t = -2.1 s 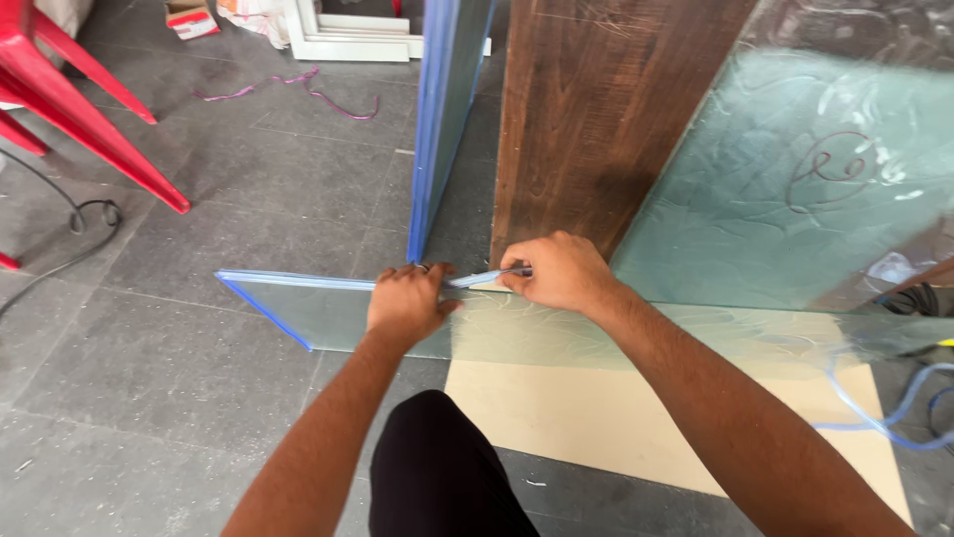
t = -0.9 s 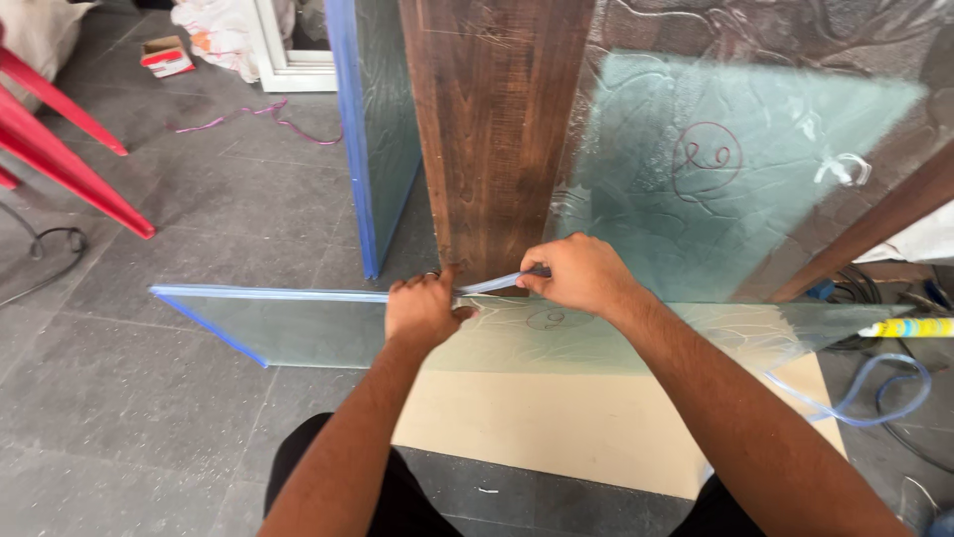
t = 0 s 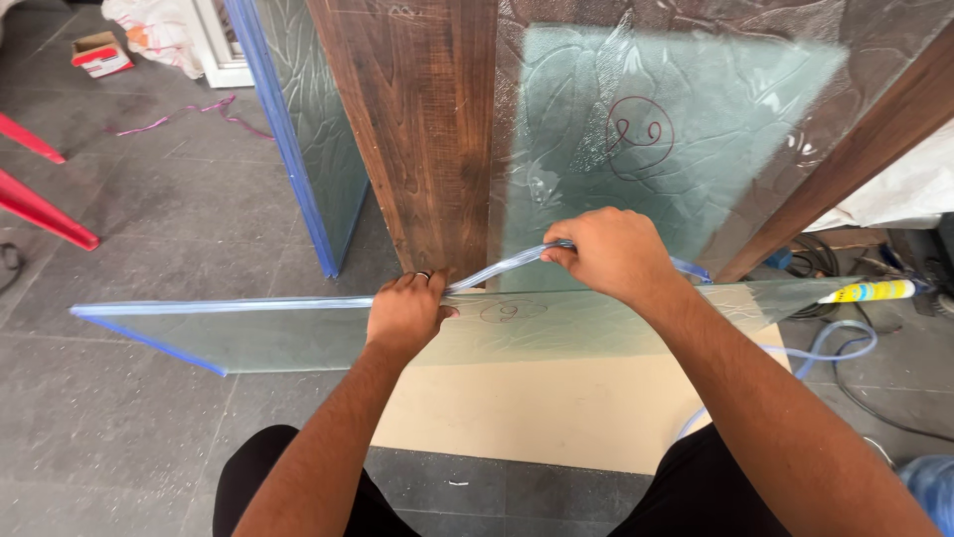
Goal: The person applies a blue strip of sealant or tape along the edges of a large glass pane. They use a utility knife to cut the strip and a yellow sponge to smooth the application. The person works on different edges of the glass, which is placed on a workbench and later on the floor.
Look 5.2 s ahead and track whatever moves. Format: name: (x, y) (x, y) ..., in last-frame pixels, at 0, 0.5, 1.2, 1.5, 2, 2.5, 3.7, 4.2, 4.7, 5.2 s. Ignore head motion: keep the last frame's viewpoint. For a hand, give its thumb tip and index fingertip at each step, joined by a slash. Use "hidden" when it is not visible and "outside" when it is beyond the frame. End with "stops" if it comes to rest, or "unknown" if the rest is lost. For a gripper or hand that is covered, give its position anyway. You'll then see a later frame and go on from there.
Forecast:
large patterned glass pane: (484, 325) (512, 318) (482, 317) (459, 316) (464, 331) (503, 325) (510, 330) (527, 325) (550, 327) (572, 313)
translucent blue edging strip: (499, 267) (519, 265) (618, 265) (604, 267) (637, 263) (674, 269) (716, 280) (779, 268) (791, 269) (809, 266)
left hand: (457, 315)/(443, 269) (475, 299)/(467, 260) (502, 303)/(499, 248) (489, 301)/(486, 258) (560, 320)/(553, 282) (601, 304)/(589, 265) (685, 297)/(670, 278) (694, 292)/(679, 277) (721, 305)/(713, 282) (776, 293)/(759, 269)
right hand: (545, 254)/(552, 249) (566, 259)/(563, 253) (748, 247)/(761, 237) (737, 241)/(757, 234) (722, 253)/(741, 247) (755, 263)/(764, 256) (755, 286)/(764, 282) (871, 264)/(870, 257) (865, 256)/(857, 245) (855, 265)/(848, 256)

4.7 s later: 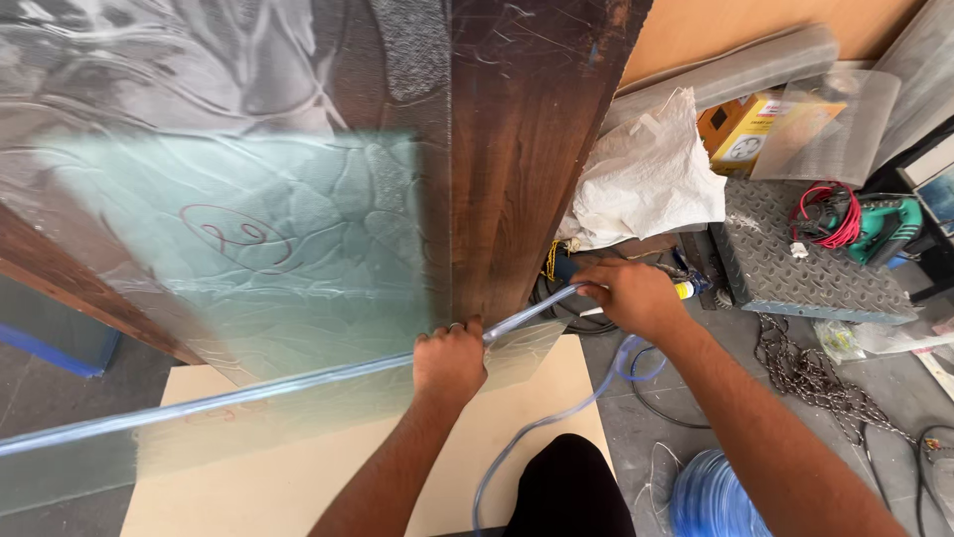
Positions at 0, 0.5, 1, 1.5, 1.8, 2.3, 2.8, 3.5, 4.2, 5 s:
large patterned glass pane: (268, 436) (292, 413) (297, 400) (441, 353) (437, 352) (356, 397) (370, 393) (374, 383) (352, 387) (343, 391)
translucent blue edging strip: (529, 312) (550, 303) (557, 300) (569, 325) (566, 321) (585, 309) (579, 301) (578, 305) stops
dark flat knife blade: hidden hidden hidden outside outside (599, 343) (603, 316) (554, 310) (550, 306) (551, 318)
flat yellow sponge pad: hidden hidden outside outside outside (551, 318) (578, 368) stops
left hand: (479, 358)/(468, 334) (531, 334)/(514, 310) (536, 330)/(539, 297) (526, 334)/(540, 309) (524, 336)/(538, 305) (554, 317)/(548, 301) (556, 304)/(549, 299) (552, 309)/(546, 301) stops
right hand: (582, 293)/(577, 281) (581, 301)/(576, 291) (575, 302)/(570, 292) (652, 204)/(680, 162) outside (613, 367)/(612, 363) (605, 335)/(592, 336) (568, 340)/(573, 330) (564, 342)/(568, 331) (561, 345)/(565, 338)

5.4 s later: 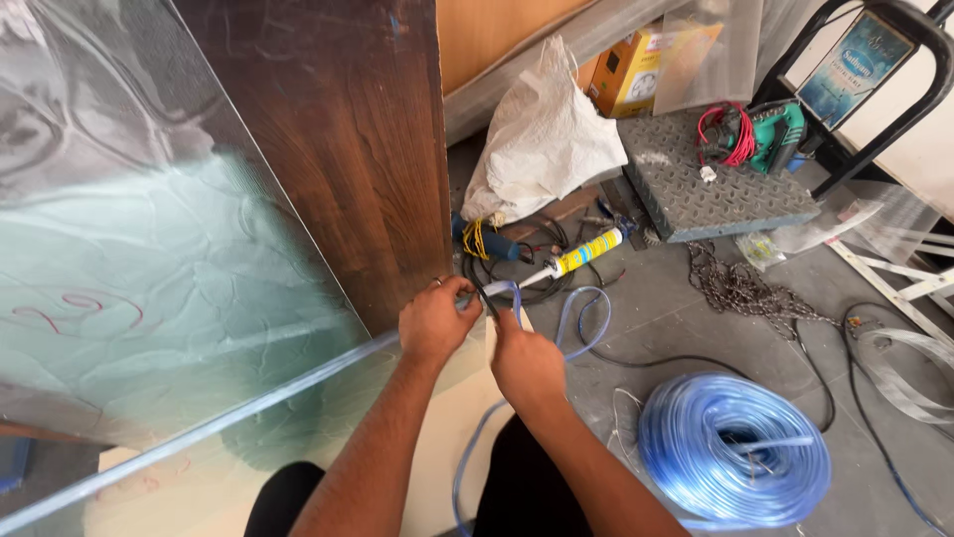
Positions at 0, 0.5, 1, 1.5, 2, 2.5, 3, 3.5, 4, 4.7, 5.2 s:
dark flat knife blade: (484, 300) (487, 305) (497, 279) (487, 289) (483, 293) (483, 291) (485, 302) (481, 294) (518, 270) (483, 292) (507, 328)
right hand: (497, 327)/(502, 319) (497, 328)/(503, 330) (501, 291)/(502, 276) (503, 314)/(506, 299) (496, 319)/(500, 301) (498, 325)/(502, 307) (500, 336)/(501, 313) (497, 323)/(498, 305) (518, 304)/(521, 290) (497, 315)/(502, 298) (517, 344)/(521, 332)

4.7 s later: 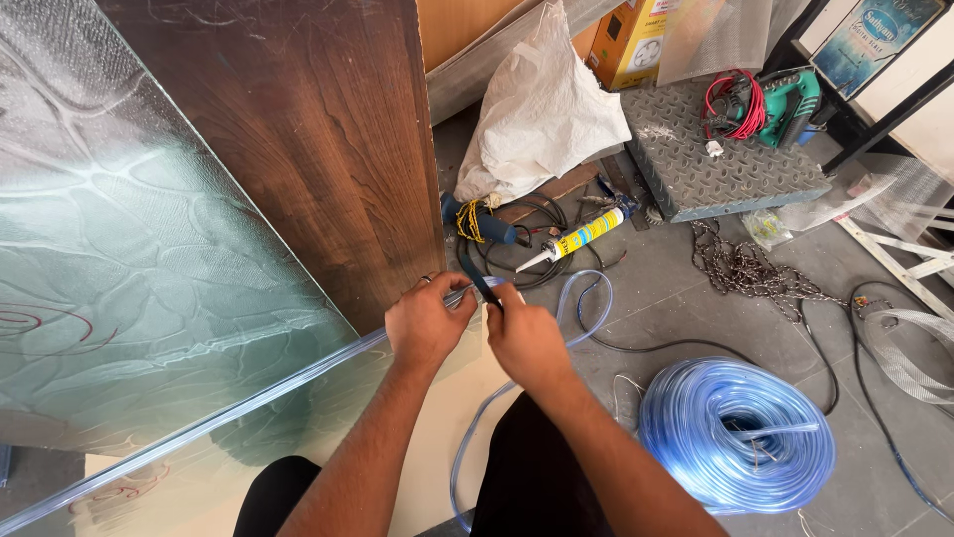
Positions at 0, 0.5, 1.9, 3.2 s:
large patterned glass pane: (261, 445) (251, 452) (264, 435) (181, 494)
translucent blue edging strip: (492, 282) (485, 290) (482, 288) (447, 301)
dark flat knife blade: (477, 279) (502, 317) (512, 287) (493, 283)
left hand: (471, 292)/(464, 284) (472, 296)/(461, 286) (465, 313)/(456, 277) (404, 339)/(402, 306)
right hand: (491, 305)/(497, 287) (512, 335)/(517, 322) (500, 298)/(499, 282) (483, 296)/(484, 286)

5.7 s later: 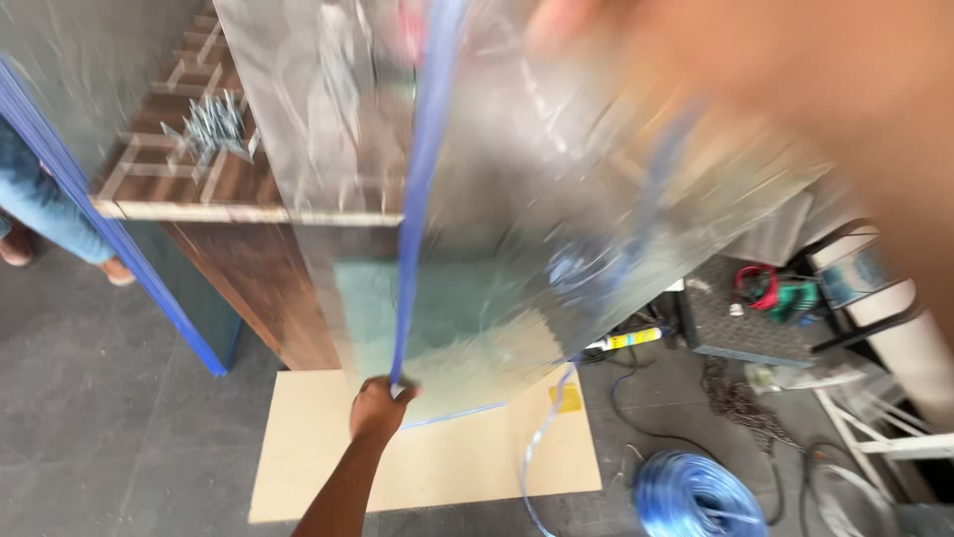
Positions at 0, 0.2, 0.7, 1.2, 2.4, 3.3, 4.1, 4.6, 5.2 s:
large patterned glass pane: (544, 254) (500, 313) (518, 320) (522, 345) (629, 270) (535, 278) (593, 254) (627, 264) (662, 247)
translucent blue edging strip: (569, 367) (562, 415) (407, 182) (446, 176) (686, 122) (720, 146) (798, 159) (771, 170) (936, 149)
dark flat knife blade: hidden hidden (409, 128) (433, 99) (875, 70) (860, 115) (845, 110) (801, 147) (898, 160)
left hand: (421, 391)/(409, 383) (401, 352)/(356, 310) (396, 227)/(356, 132) (441, 235)/(434, 150) (577, 222)/(544, 123) (640, 229)/(636, 118) (759, 198)/(749, 130) (773, 197)/(746, 130) (856, 195)/(925, 89)

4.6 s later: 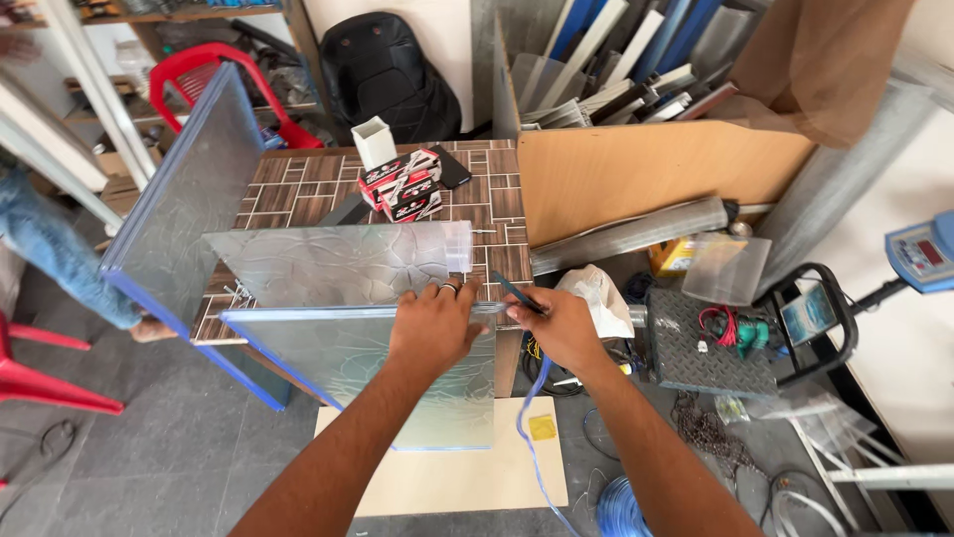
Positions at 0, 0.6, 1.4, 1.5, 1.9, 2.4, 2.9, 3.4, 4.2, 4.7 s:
large patterned glass pane: (391, 370) (378, 367) (362, 367) (361, 366) (359, 367) (356, 370) (351, 367) stops
translucent blue edging strip: (492, 309) (526, 310) (513, 309) (514, 308) (515, 311) (515, 313) (512, 307) (512, 303) (507, 298) (516, 302)
dark flat knife blade: (517, 292) (561, 302) (496, 314) (495, 320) (495, 319) (495, 300) (498, 304) (498, 300) (530, 268) (501, 302)
left hand: (484, 327)/(470, 289) (497, 333)/(510, 283) (487, 309)/(486, 296) (487, 309)/(486, 295) (486, 310)/(485, 296) (486, 311)/(485, 298) (487, 312)/(487, 297) (486, 306)/(485, 292) stops
right hand: (514, 312)/(515, 304) (558, 335)/(562, 320) (492, 349)/(506, 331) (491, 352)/(505, 333) (491, 361)/(507, 336) (494, 334)/(506, 326) (496, 343)/(510, 338) (499, 339)/(510, 335) (524, 302)/(541, 280) (498, 341)/(511, 330)

